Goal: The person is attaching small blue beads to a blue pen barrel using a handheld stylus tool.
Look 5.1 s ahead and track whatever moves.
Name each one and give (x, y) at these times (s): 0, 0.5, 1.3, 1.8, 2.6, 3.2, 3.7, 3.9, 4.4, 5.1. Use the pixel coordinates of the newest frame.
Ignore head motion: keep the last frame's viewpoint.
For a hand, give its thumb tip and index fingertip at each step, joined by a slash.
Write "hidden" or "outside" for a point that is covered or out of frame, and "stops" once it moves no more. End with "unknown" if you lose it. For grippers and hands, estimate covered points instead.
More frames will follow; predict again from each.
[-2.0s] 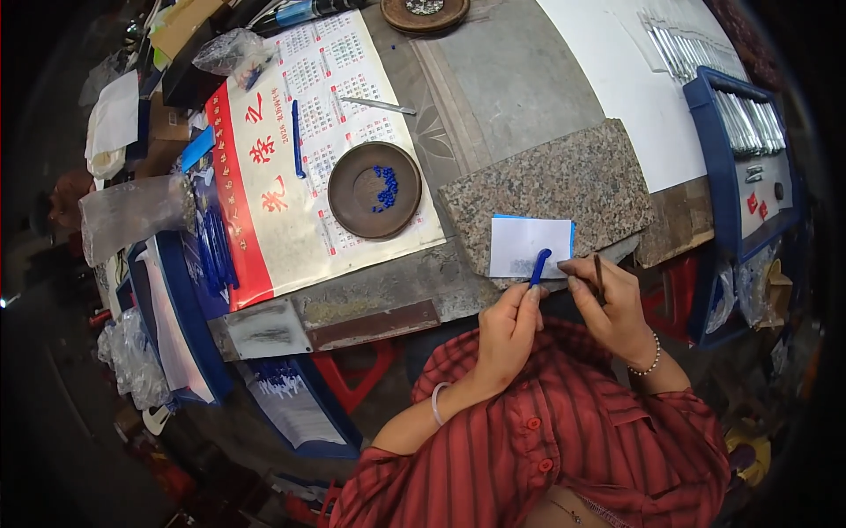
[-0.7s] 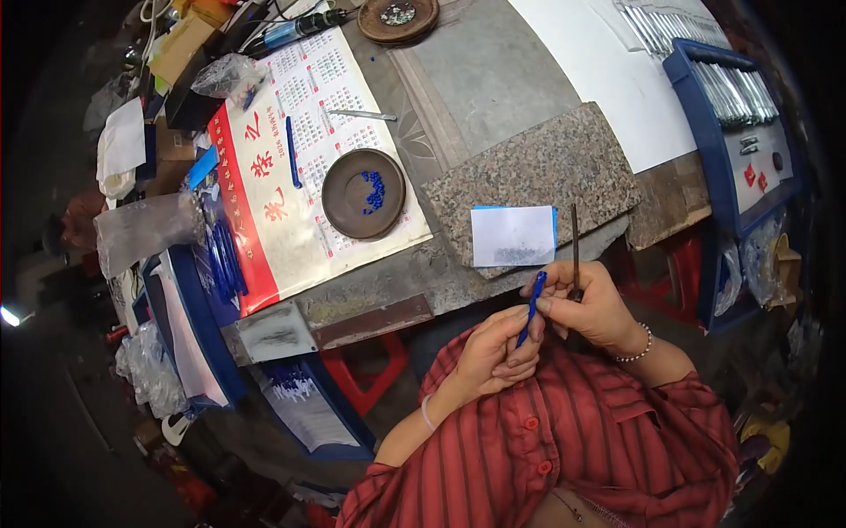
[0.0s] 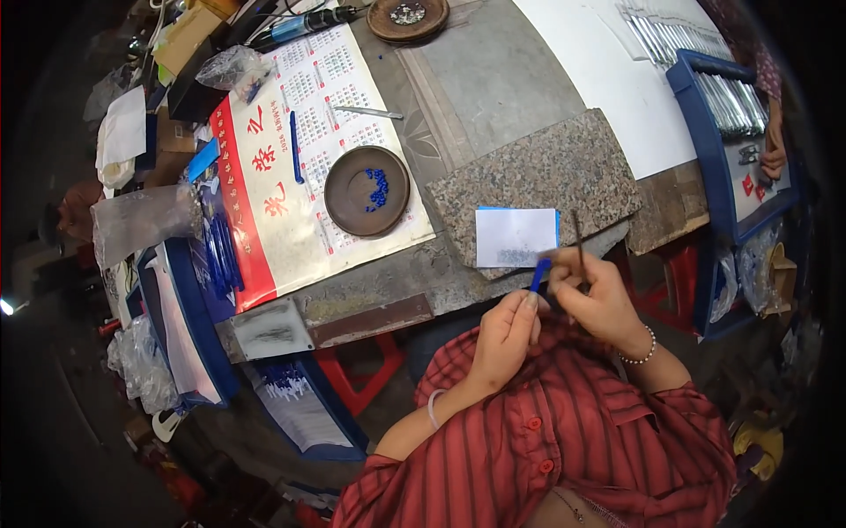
blue pen barrel: (535, 284) (527, 265) (534, 262) (534, 263) (537, 274) (546, 302) (518, 327) (524, 321) (401, 294) (230, 287)
metal stylus tool: (580, 257) (546, 293) (602, 273) (634, 324) (597, 244) (593, 250) (559, 244) (565, 236) (502, 262) (480, 314)
left hand: (532, 299)/(545, 312) (525, 282)/(538, 291) (531, 281)/(539, 278) (534, 280)/(546, 285) (524, 291)/(534, 280) (539, 318)/(547, 298) (517, 299)/(537, 305) (515, 301)/(536, 305) (360, 308)/(383, 271) (229, 288)/(221, 277)
right hand: (559, 290)/(548, 277) (563, 281)/(537, 249) (580, 264)/(569, 242) (568, 279)/(559, 263) (584, 246)/(570, 236) (559, 275)/(547, 280) (530, 272)/(527, 283) (527, 274)/(526, 281) (463, 310)/(465, 305) (461, 346)/(459, 338)

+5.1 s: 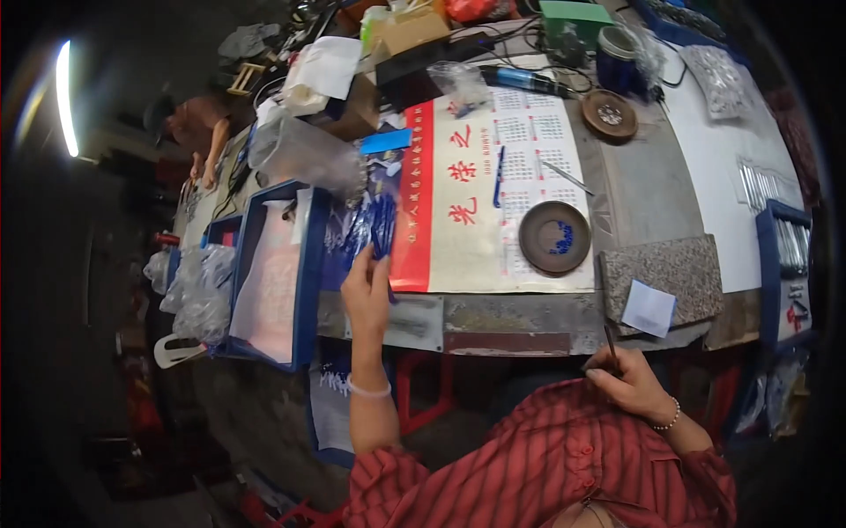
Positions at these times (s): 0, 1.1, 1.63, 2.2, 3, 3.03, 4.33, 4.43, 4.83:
blue pen barrel: (498, 177) (494, 174) (481, 288) (505, 346) (509, 337) (514, 334) (631, 338) stops
metal stylus tool: (613, 354) (619, 372) (611, 252) (550, 223) (539, 199) (553, 198) (673, 318) stops
left hand: (384, 264)/(375, 251) (492, 190)/(476, 193) (469, 308)/(471, 298) (503, 364)/(508, 360) (502, 357)/(506, 348) (505, 357)/(509, 349) (615, 363)/(614, 358) stops
right hand: (592, 376)/(589, 372) (603, 390)/(604, 382) (610, 280)/(610, 270) (572, 239)/(569, 232) (559, 247)/(558, 234) (566, 253)/(565, 241) (669, 343)/(660, 339) stops

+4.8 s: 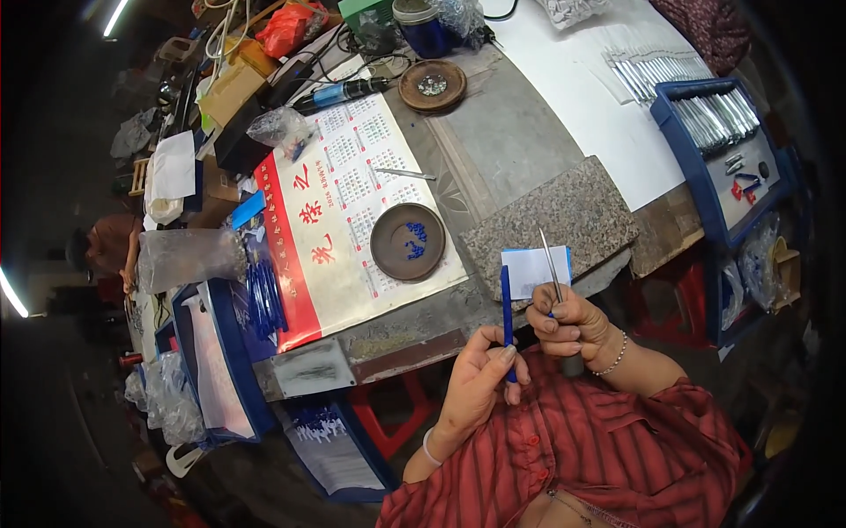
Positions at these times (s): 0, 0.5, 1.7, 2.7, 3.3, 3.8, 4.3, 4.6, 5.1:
blue pen barrel: (508, 323) (513, 317) (511, 301) (539, 297) (551, 304) (554, 306) (578, 289) (549, 314) (546, 296)
metal stylus tool: (556, 284) (561, 284) (571, 271) (566, 339) (570, 331) (579, 281) (583, 342) (583, 376) (567, 310)
small blue bead: (551, 314) (554, 313) (534, 317) hidden hidden hidden hidden hidden hidden
left hand: (508, 350)/(510, 341) (510, 345)/(511, 332) (514, 342)/(514, 325) (529, 345)/(524, 327) (535, 351)/(529, 335) (543, 351)/(536, 338) (528, 322)/(540, 308) (547, 312)/(566, 313) (549, 312)/(561, 318)
right hand: (558, 311)/(547, 307) (561, 310)/(553, 306) (543, 321)/(545, 301) (542, 342)/(546, 314) (550, 345)/(549, 333) (556, 319)/(547, 301) (587, 291)/(585, 276) (570, 344)/(560, 336) (580, 304)/(556, 278)

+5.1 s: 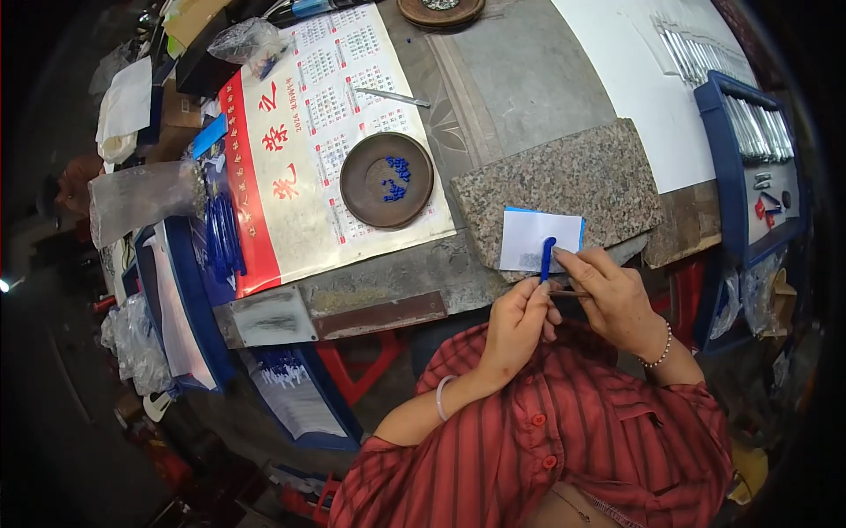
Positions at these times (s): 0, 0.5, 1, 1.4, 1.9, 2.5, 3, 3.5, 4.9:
blue pen barrel: (545, 269) (542, 274) (555, 284) (561, 317) (553, 287) (542, 276) (547, 297) (554, 318) (542, 269)
metal stylus tool: (568, 293) (550, 317) (616, 254) (613, 269) (610, 265) (547, 318) (604, 259) (601, 267) (613, 263)
left hand: (545, 288)/(557, 296) (545, 291)/(554, 301) (545, 302)/(560, 315) (552, 322)/(565, 342) (549, 303)/(560, 314) (540, 290)/(551, 302) (536, 297)/(540, 324) (544, 315)/(548, 345) (530, 278)/(554, 297)
right hand: (583, 287)/(563, 253) (574, 290)/(549, 253) (583, 280)/(573, 267) (573, 308)/(563, 306) (572, 294)/(562, 285) (574, 290)/(547, 256) (569, 291)/(559, 280) (563, 311)/(556, 308) (606, 269)/(596, 260)

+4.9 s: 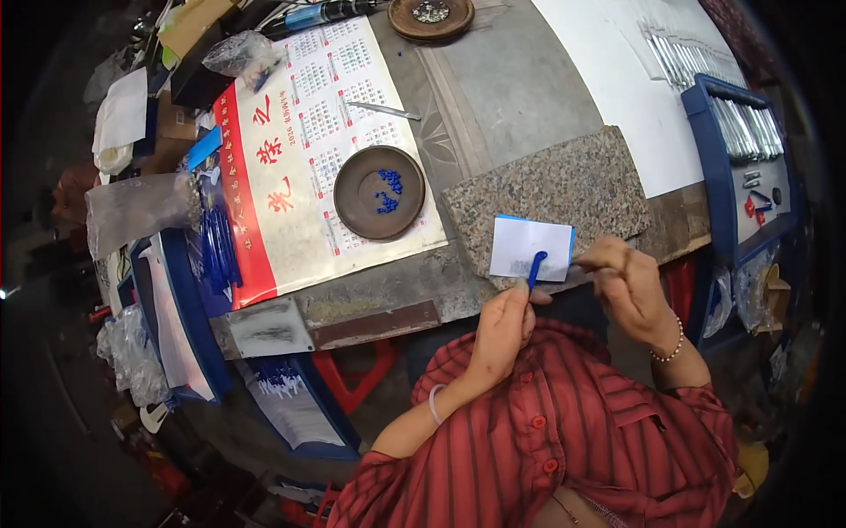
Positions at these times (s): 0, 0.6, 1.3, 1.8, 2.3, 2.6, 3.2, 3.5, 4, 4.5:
blue pen barrel: (533, 277) (536, 278) (542, 289) (549, 299) (555, 316) (535, 338) (530, 310) (528, 316) (529, 313) (533, 311)
metal stylus tool: (601, 269) (612, 312) (591, 304) (607, 253) (602, 264) (591, 268) (587, 272) (584, 273) (571, 271) (566, 281)
left hand: (522, 286)/(545, 303) (537, 295)/(547, 295) (542, 299)/(553, 303) (536, 313)/(539, 293) (545, 331)/(553, 310) (537, 321)/(550, 312) (530, 321)/(526, 301) (528, 324)/(524, 305) (529, 328)/(523, 312) (526, 329)/(525, 316)
right hand: (595, 275)/(585, 267) (578, 298)/(567, 281) (557, 287)/(548, 277) (576, 279)/(562, 268) (567, 295)/(558, 295) (560, 306)/(551, 295) (547, 313)/(541, 292) (542, 315)/(533, 290) (537, 316)/(530, 298) (540, 316)/(536, 303)

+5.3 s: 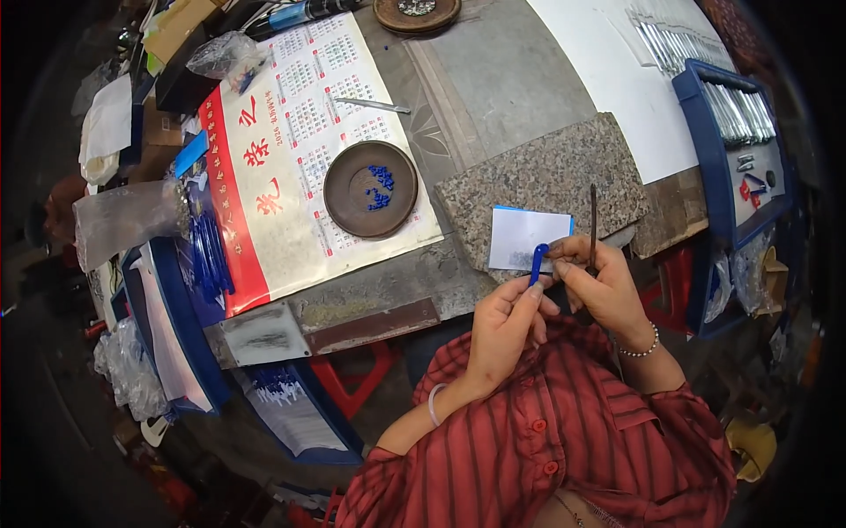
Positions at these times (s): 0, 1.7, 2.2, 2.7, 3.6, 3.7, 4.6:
blue pen barrel: (534, 275) hidden (536, 263) (534, 263) (543, 296) (542, 296) (556, 300)
metal stylus tool: (592, 235) (581, 260) (537, 308) (574, 266) (589, 266) (589, 266) (602, 275)
right hand: (562, 266)/(553, 255) (573, 272)/(560, 252) (567, 291)/(542, 254) (567, 276)/(548, 253) (550, 302)/(553, 250) (550, 302)/(553, 251) (565, 305)/(580, 281)

